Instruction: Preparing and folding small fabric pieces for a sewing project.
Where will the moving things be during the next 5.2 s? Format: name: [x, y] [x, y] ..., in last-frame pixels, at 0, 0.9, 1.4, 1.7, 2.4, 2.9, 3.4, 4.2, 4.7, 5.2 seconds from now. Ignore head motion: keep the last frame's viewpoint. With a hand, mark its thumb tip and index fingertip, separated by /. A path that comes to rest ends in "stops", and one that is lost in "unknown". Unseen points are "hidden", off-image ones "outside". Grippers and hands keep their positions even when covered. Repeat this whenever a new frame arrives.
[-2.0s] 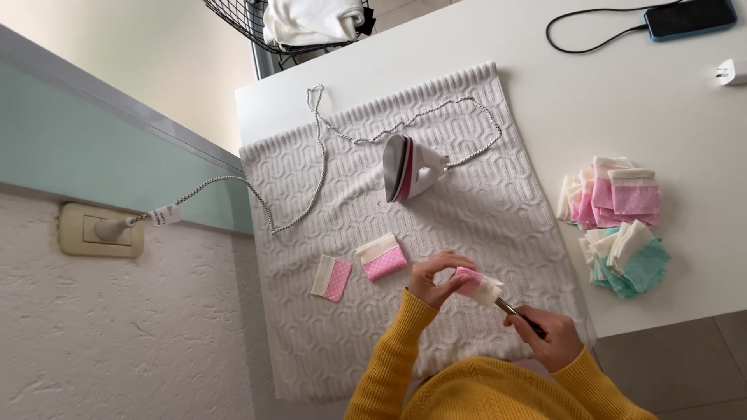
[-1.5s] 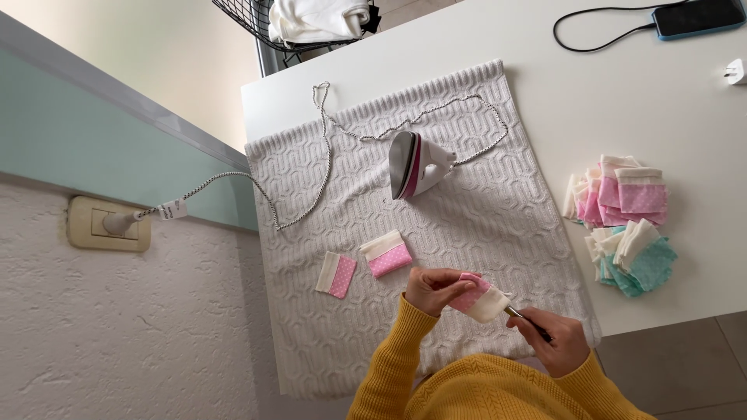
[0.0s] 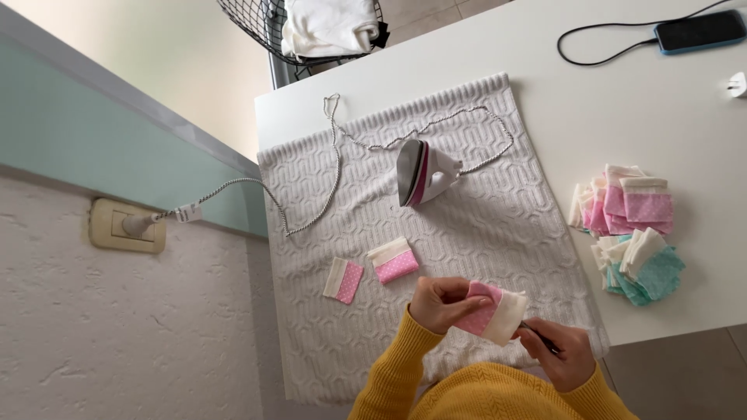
metal scissors: [530, 329] [528, 336] [527, 336] [530, 337] [528, 337] [510, 285] [528, 281] stops
pink and cream fabric pouch: [491, 313] [488, 314] [486, 316] [489, 317] [485, 316] [405, 279] [404, 279] [390, 248] stops
pink and cream fabric pouch: [645, 201] [645, 201] [645, 201] [645, 201] [645, 201] [645, 201] [645, 201] [645, 201] [645, 201] [627, 183]
left hand: [483, 300]/[484, 295] [477, 295]/[477, 292] [471, 289]/[476, 283] [475, 293]/[479, 290] [472, 292]/[474, 287] [382, 273]/[380, 267] [384, 288]/[375, 290] [413, 266]/[396, 241] [555, 228]/[573, 214] [631, 180]/[627, 163]
right hand: [522, 333]/[514, 329] [516, 336]/[515, 328] [515, 337]/[512, 333] [518, 338]/[518, 329] [515, 338]/[513, 332] [522, 300]/[522, 287] [439, 290]/[443, 259] [405, 254]/[405, 235] unknown

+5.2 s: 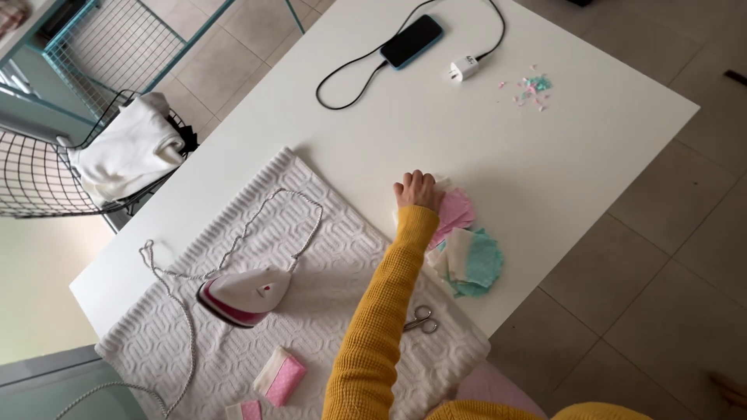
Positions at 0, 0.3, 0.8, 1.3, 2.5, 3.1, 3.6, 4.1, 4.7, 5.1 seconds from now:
metal scissors: [414, 323] [414, 323] [414, 323] [414, 323] [528, 250] [564, 196] [564, 192] [560, 175] [567, 173] [572, 179]
pink and cream fabric pouch: [441, 196] [435, 201] [428, 285] [396, 307] [448, 224] [502, 194] [499, 191] [509, 194] [512, 194] [511, 188]
left hand: [441, 193]/[430, 181] [430, 200]/[423, 193] [410, 273]/[399, 275] [372, 306]/[367, 310] [426, 213]/[430, 200] [495, 172]/[495, 168] [492, 169]/[492, 165] [503, 171]/[501, 168] [506, 171]/[504, 167] [505, 163]/[505, 162]

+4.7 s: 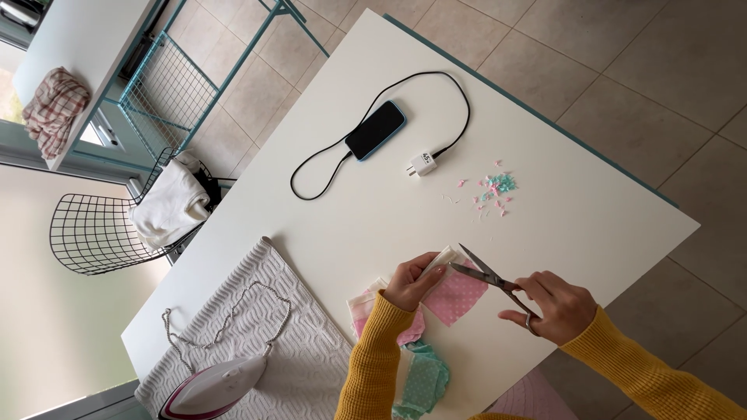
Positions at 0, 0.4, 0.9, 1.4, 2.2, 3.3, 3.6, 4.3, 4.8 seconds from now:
metal scissors: [500, 283] [509, 288] [502, 280] [499, 275] [540, 258] [384, 332] stops
pink and cream fabric pouch: [453, 288] [449, 284] [453, 280] [458, 282] [422, 298] [328, 394] [321, 401] [319, 405] [312, 411]
left hand: [441, 269]/[450, 257] [437, 264]/[447, 255] [442, 262]/[451, 251] [447, 263]/[457, 252] [405, 282]/[414, 272] [323, 402]/[329, 385] [314, 413]/[311, 401] outside outside
right hand: [502, 314]/[521, 286] [511, 317]/[529, 288] [506, 310]/[523, 283] [508, 298]/[527, 279] [528, 279]/[519, 282] outside/[328, 408] [331, 413]/[322, 406] [347, 413]/[343, 405] outside/[324, 411]

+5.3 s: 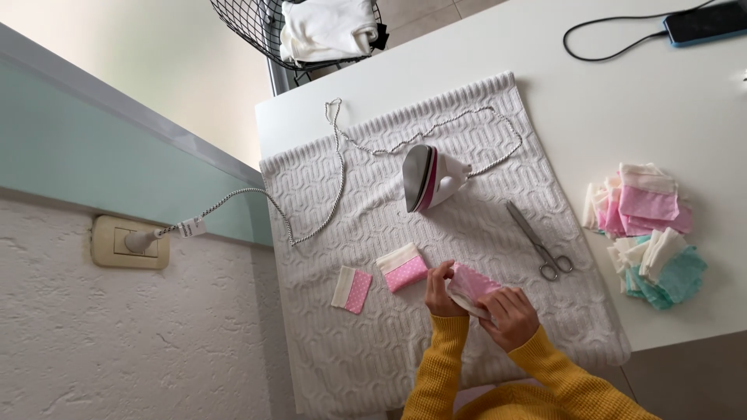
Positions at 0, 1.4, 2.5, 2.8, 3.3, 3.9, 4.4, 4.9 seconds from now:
pink and cream fabric pouch: [472, 288] [481, 307] [503, 318] [504, 327] [495, 350] [484, 315] [493, 329] [491, 324]
left hand: [461, 274]/[450, 266] [447, 290]/[462, 304] [481, 311]/[491, 303] [474, 314]/[478, 312] [467, 320]/[469, 338] [476, 322]/[461, 298] [485, 329]/[468, 285] [484, 317]/[472, 297]
right hand: [479, 311]/[482, 301] [508, 297]/[483, 305] [514, 285]/[496, 288] [516, 302]/[510, 318] [524, 328]/[511, 329] [504, 331]/[497, 318] [498, 295]/[480, 305] [492, 308]/[493, 300]

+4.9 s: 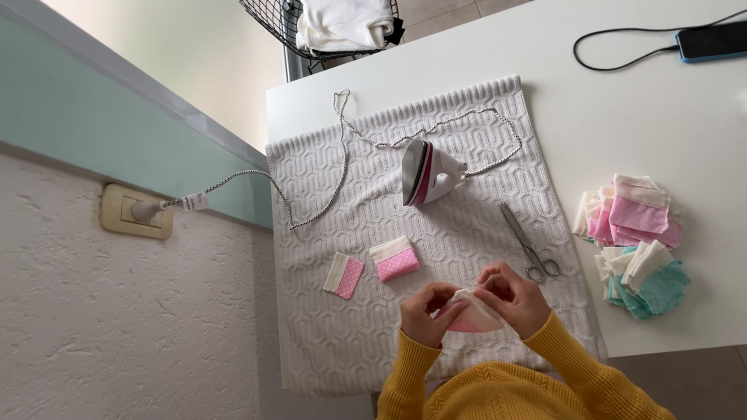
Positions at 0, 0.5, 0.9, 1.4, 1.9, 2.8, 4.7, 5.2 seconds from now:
pink and cream fabric pouch: [474, 313] [474, 314] [468, 306] [477, 294] [461, 295] [382, 259] [323, 262] [323, 262]
stack of pink and cream pouches: [394, 262] [394, 262] [394, 262] [394, 262] [394, 262] [386, 261] [325, 265] [325, 265]
left hand: [467, 306]/[458, 285] [465, 297]/[462, 290] [448, 283]/[451, 286] [461, 288]/[461, 283] [438, 281]/[447, 284] [392, 260]/[362, 255] [324, 238]/[296, 233] [505, 247]/[504, 229]
right hand: [476, 298]/[478, 291] [476, 304]/[479, 293] [488, 308]/[494, 304] [489, 284]/[488, 281] [475, 273]/[479, 277] [397, 253]/[399, 229] outside [616, 217]/[633, 217]

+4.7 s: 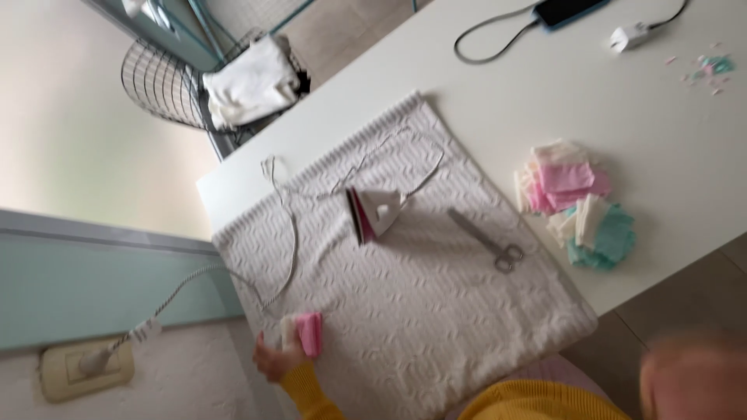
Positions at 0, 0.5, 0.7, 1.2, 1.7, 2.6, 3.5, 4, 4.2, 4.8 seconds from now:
pink and cream fabric pouch: [565, 170] [565, 182] [568, 186] [574, 168] [469, 296] [430, 317] [441, 306] [459, 321] [454, 324] [469, 335]
left hand: [299, 327]/[269, 333] [461, 277]/[453, 260] [502, 268]/[498, 251] [490, 261]/[479, 240] [444, 305]/[449, 297] [432, 329]/[419, 317] [431, 298]/[424, 295] [447, 329]/[453, 326] [426, 323]/[442, 328] [443, 337]/[459, 345]
right hand: [636, 197]/[644, 178] [554, 202]/[567, 196] [542, 208]/[563, 201] [556, 208]/[557, 205] [474, 269]/[482, 257] [447, 334]/[445, 325] [453, 311]/[450, 298] [464, 311]/[456, 300] [472, 310]/[460, 312] [474, 299]/[470, 318]

